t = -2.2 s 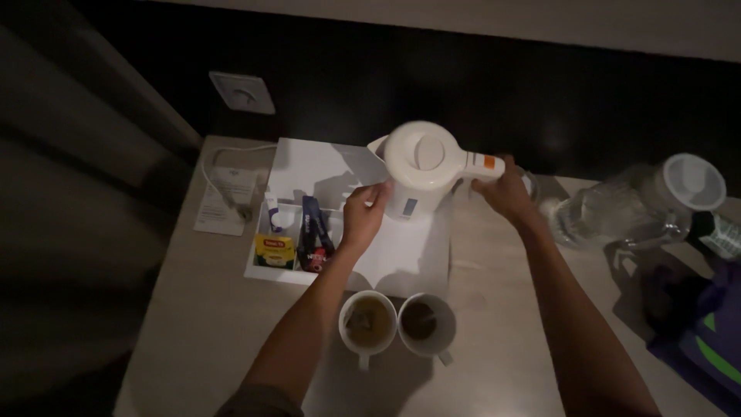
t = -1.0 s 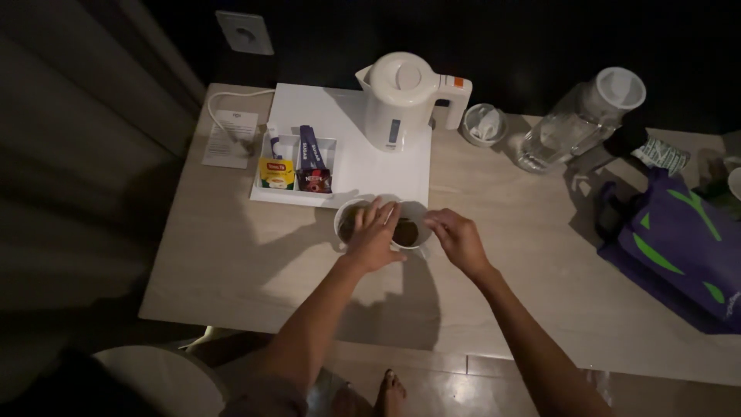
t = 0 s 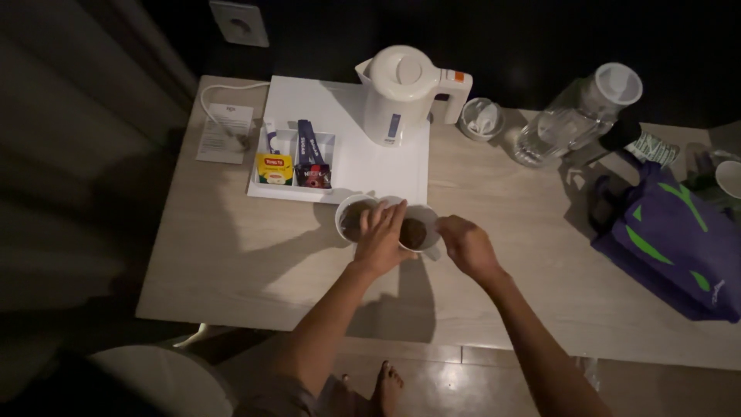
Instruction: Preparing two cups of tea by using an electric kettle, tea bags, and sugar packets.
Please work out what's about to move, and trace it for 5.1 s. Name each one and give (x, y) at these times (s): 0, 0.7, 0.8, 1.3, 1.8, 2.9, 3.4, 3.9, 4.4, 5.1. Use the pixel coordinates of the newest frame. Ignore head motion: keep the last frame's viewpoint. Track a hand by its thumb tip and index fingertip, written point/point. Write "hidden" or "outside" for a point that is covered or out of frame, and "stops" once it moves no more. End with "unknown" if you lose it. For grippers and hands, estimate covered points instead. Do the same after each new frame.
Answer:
right hand: (444, 231)/(438, 225) (434, 241)/(433, 236) (443, 240)/(436, 233) (438, 241)/(432, 238) (432, 244)/(425, 239) (430, 238)/(431, 238) (432, 241)/(428, 236) (437, 242)/(434, 242) (435, 241)/(430, 242) (431, 245)/(424, 239)

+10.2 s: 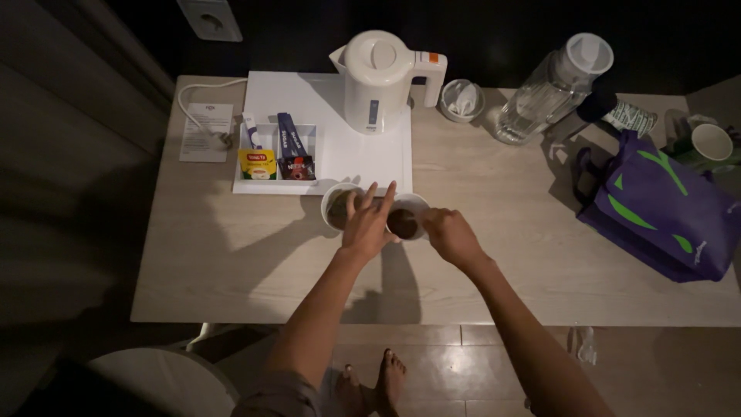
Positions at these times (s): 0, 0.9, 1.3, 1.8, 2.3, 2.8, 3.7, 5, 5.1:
small blue milk carton with straw: hidden hidden hidden outside outside outside outside (642, 160) (587, 174)
left hand: (396, 240)/(393, 182) (399, 245)/(399, 184) (408, 231)/(414, 169) (490, 194)/(482, 168) (692, 226)/(691, 198) outside outside (643, 122)/(630, 118) (581, 135)/(572, 131)
right hand: (430, 225)/(424, 222) (441, 214)/(447, 200) (468, 216)/(495, 192) (577, 165)/(605, 154) outside outside outside (644, 167)/(664, 142) (592, 179)/(615, 153)

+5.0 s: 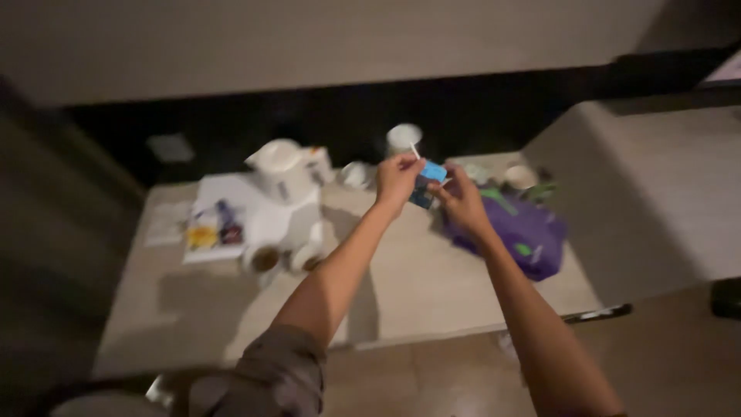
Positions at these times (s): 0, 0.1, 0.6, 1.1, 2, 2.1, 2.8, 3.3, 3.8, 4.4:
small blue milk carton with straw: (428, 183) (398, 198) (351, 271) stops
left hand: (423, 161)/(420, 160) (392, 175)/(390, 174) (346, 254)/(348, 252) (344, 258)/(346, 256) (342, 261)/(344, 260) stops
right hand: (430, 187)/(440, 171) (400, 200)/(410, 182) (353, 271)/(361, 257) (347, 278)/(355, 263) (342, 274)/(352, 268) (343, 275)/(352, 267) (344, 272)/(352, 264) stops

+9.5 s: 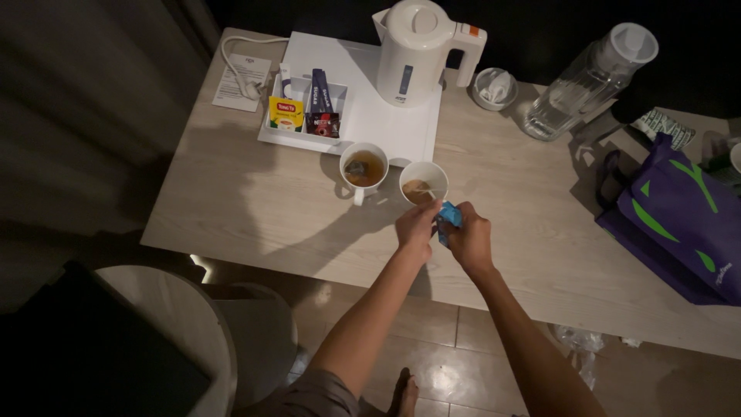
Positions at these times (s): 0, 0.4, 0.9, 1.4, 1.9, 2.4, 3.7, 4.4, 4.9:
left hand: (439, 202)/(438, 201) (438, 201)/(437, 201) (440, 201)/(439, 200) (439, 201)/(437, 200) (439, 204)/(437, 204) (462, 245)/(434, 201) (437, 198)/(436, 210) stops

